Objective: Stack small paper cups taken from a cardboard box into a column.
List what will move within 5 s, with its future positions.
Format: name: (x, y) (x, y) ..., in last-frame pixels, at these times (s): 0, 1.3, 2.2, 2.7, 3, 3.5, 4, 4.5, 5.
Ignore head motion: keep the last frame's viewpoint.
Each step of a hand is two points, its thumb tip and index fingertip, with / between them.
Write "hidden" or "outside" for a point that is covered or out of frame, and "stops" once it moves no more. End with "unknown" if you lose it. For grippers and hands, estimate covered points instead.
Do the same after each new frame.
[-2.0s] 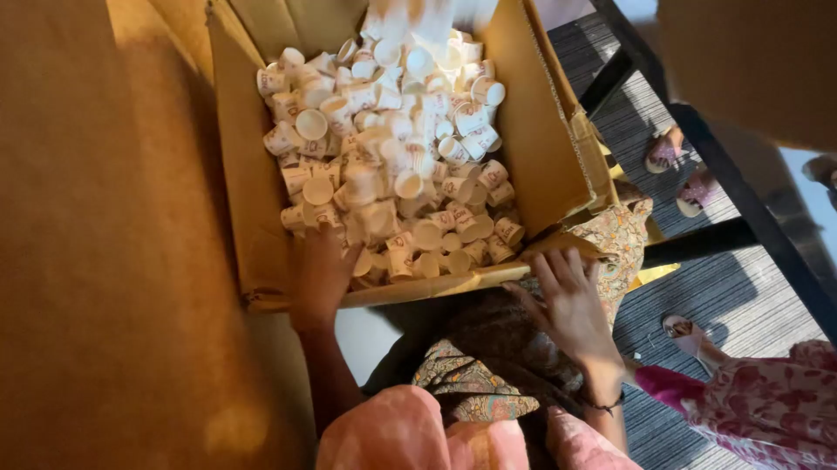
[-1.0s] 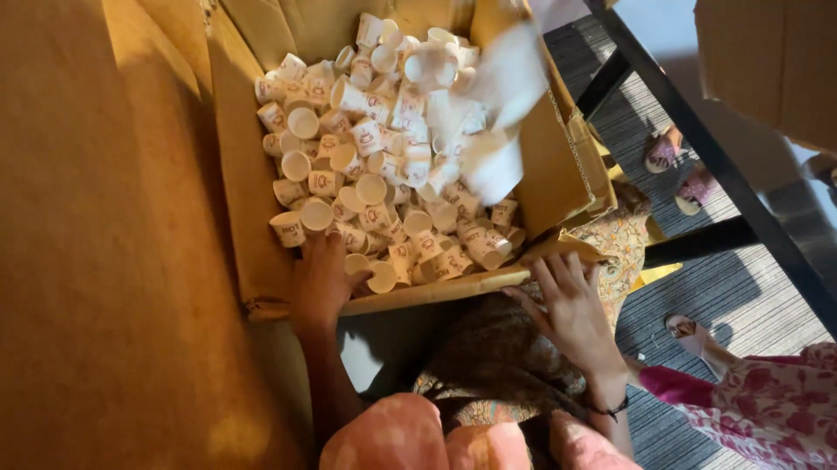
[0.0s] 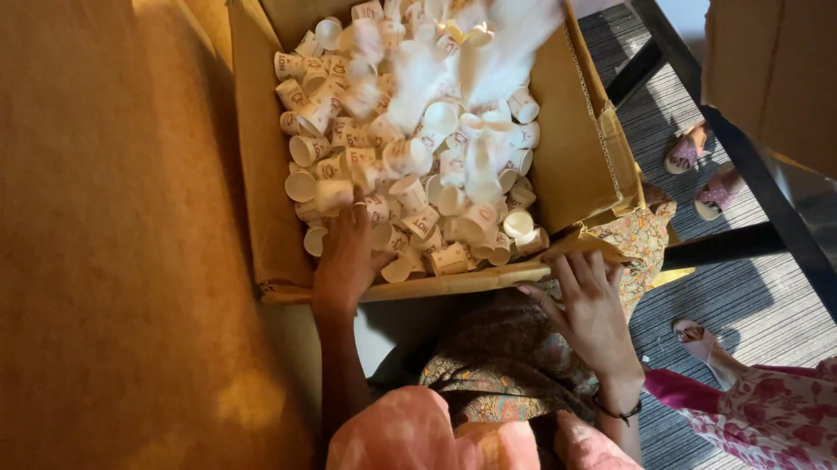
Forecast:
stack of white paper cups: hidden hidden (526, 132) (564, 208) (541, 194) (559, 195) (553, 233) (551, 198) (551, 221)
left hand: (397, 255)/(360, 193) (423, 256)/(406, 221) (397, 180)/(393, 160) (570, 240)/(582, 174) (551, 209)/(533, 170) (562, 214)/(550, 170) (565, 245)/(531, 215) (560, 211)/(545, 174) (563, 232)/(535, 209)
right hand: (524, 290)/(551, 261) (518, 123)/(525, 78) (523, 155)/(533, 121) (571, 221)/(568, 194) (592, 234)/(592, 199) (587, 225)/(586, 185) (582, 241)/(585, 179) (558, 239)/(553, 221) (568, 239)/(565, 203)

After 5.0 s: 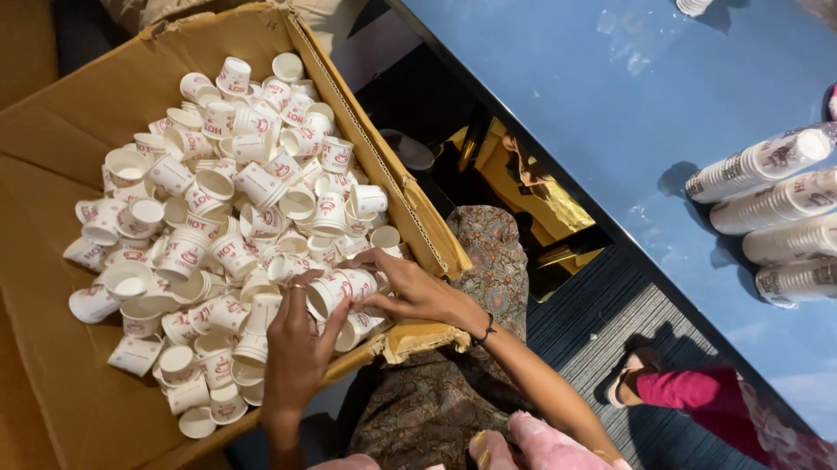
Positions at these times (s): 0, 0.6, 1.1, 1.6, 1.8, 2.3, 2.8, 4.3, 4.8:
stack of white paper cups: (339, 292) (311, 283) (330, 278) (317, 283) (307, 281) (306, 293) (315, 284) (346, 293) (344, 306)
left hand: (347, 306)/(320, 286) (326, 287)/(289, 273) (338, 293)/(314, 262) (332, 296)/(301, 273) (325, 291)/(287, 266) (323, 293)/(279, 276) (335, 289)/(293, 265) (358, 309)/(334, 285) (363, 318)/(334, 273)
right hand: (363, 304)/(357, 259) (364, 304)/(362, 257) (377, 270)/(362, 236) (363, 296)/(359, 248) (395, 286)/(397, 283) (427, 270)/(388, 244) (375, 277)/(378, 248) (378, 285)/(376, 243) (383, 291)/(371, 282)

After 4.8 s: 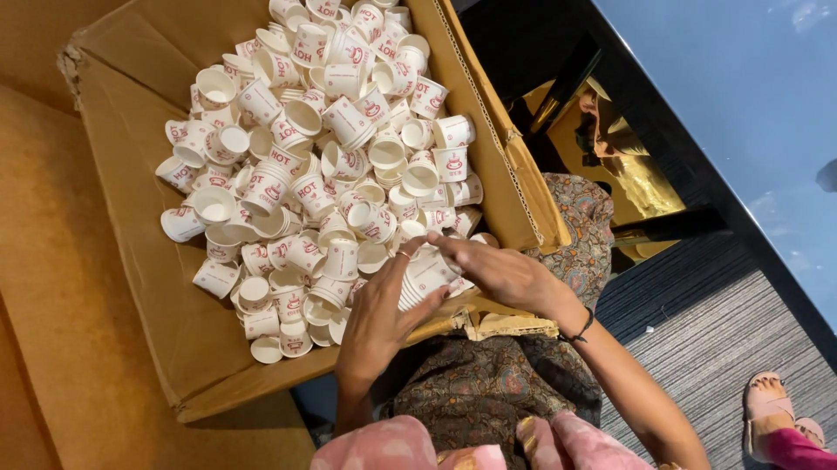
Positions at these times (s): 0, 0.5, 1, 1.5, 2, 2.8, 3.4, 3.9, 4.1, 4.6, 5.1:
stack of white paper cups: (428, 275) (382, 251) (431, 263) (392, 254) (397, 251) (421, 277) (374, 266) (428, 280) (432, 271) (435, 284) (413, 262)
left hand: (446, 291)/(419, 240) (400, 260)/(366, 231) (446, 284)/(421, 236) (406, 266)/(372, 234) (412, 264)/(379, 230) (442, 291)/(425, 240) (389, 264)/(362, 239) (437, 293)/(426, 260) (441, 287)/(424, 255) (444, 299)/(439, 259) (424, 269)/(400, 234)
right hand: (469, 265)/(460, 255) (436, 299)/(418, 270) (463, 255)/(450, 214) (470, 265)/(471, 219) (470, 288)/(461, 232) (461, 263)/(457, 242) (433, 311)/(416, 274) (467, 237)/(454, 235) (465, 241)/(476, 248) (474, 242)/(466, 236) (464, 209)/(454, 176)

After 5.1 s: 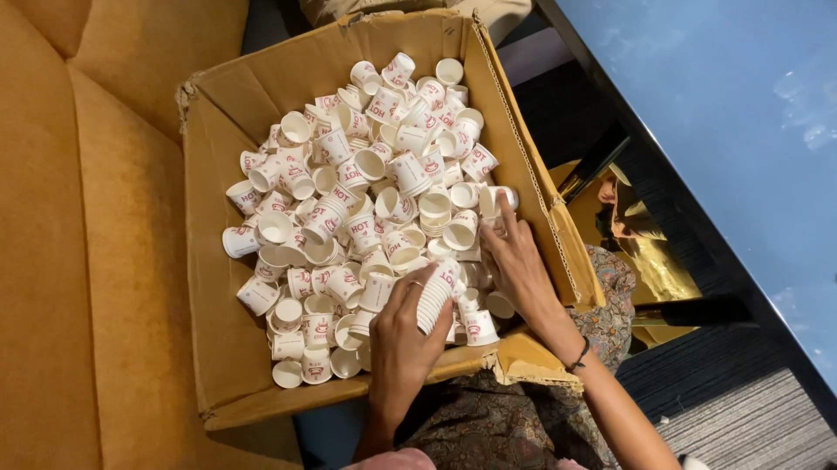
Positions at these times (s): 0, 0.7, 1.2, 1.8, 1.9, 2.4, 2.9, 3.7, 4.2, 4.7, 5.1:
stack of white paper cups: (438, 295) (462, 305) (442, 298) (448, 306) (447, 304) (437, 311) (437, 301) (467, 320) (460, 312) (438, 302) (432, 287)
left hand: (448, 303)/(429, 268) (467, 317)/(455, 284) (452, 308)/(436, 274) (456, 316)/(440, 281) (454, 317)/(440, 281) (449, 314)/(437, 277) (446, 314)/(440, 270) (472, 336)/(474, 295) (462, 330)/(459, 290) (441, 312)/(435, 270) (438, 297)/(436, 256)
right hand: (488, 254)/(483, 223) (484, 294)/(462, 269) (498, 245)/(497, 204) (480, 267)/(486, 233) (480, 265)/(487, 234) (473, 288)/(462, 269) (478, 271)/(481, 245) (510, 248)/(486, 228) (491, 272)/(476, 262) (477, 274)/(478, 245) (459, 285)/(465, 249)

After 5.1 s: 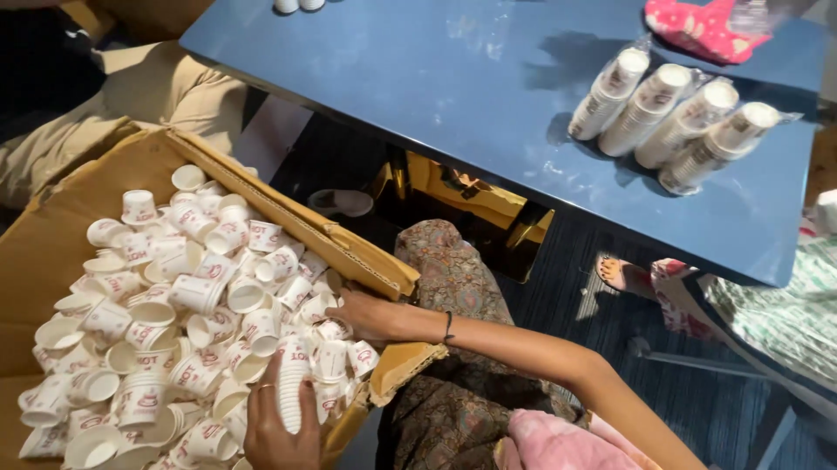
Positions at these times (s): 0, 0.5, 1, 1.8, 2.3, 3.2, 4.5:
stack of white paper cups: (292, 383) (295, 382) (307, 373) (266, 390) (319, 368) (321, 376) (312, 377)
left hand: (303, 387)/(275, 355) (303, 388)/(278, 358) (319, 390)/(267, 361) (289, 397)/(231, 374) (328, 389)/(289, 356) (304, 360)/(312, 327) (294, 386)/(289, 354)
right hand: (346, 343)/(331, 310) (321, 336)/(306, 294) (337, 318)/(316, 318) (351, 366)/(326, 342) (341, 345)/(301, 326) (321, 356)/(280, 306) (287, 295)/(282, 294)

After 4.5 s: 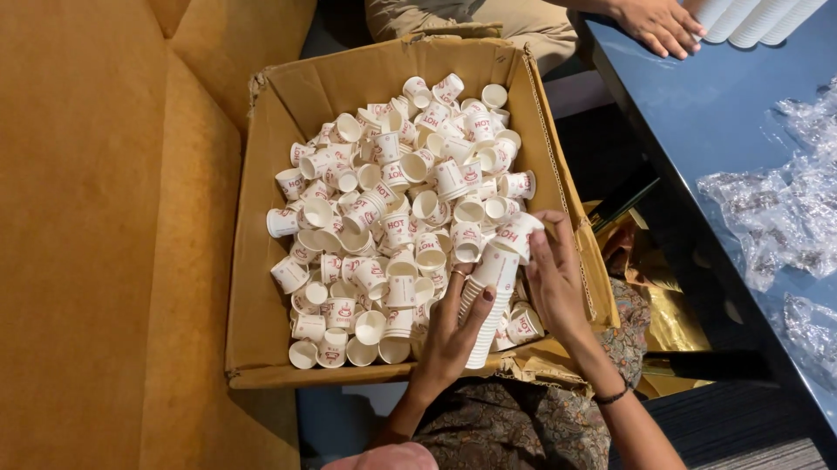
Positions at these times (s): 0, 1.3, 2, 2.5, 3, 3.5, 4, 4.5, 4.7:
left hand: (484, 297)/(474, 270) (464, 294)/(472, 270) (477, 294)/(495, 279) (480, 299)/(494, 280) (478, 294)/(498, 285) (482, 304)/(487, 276) (481, 302)/(485, 275) (486, 307)/(492, 276) (491, 310)/(494, 278)
right hand: (536, 233)/(525, 228) (544, 395)/(579, 378) (513, 302)/(519, 258) (516, 300)/(531, 255) (510, 312)/(530, 251) (505, 310)/(532, 255) (507, 324)/(537, 258) (500, 324)/(542, 268) (500, 321)/(542, 268)

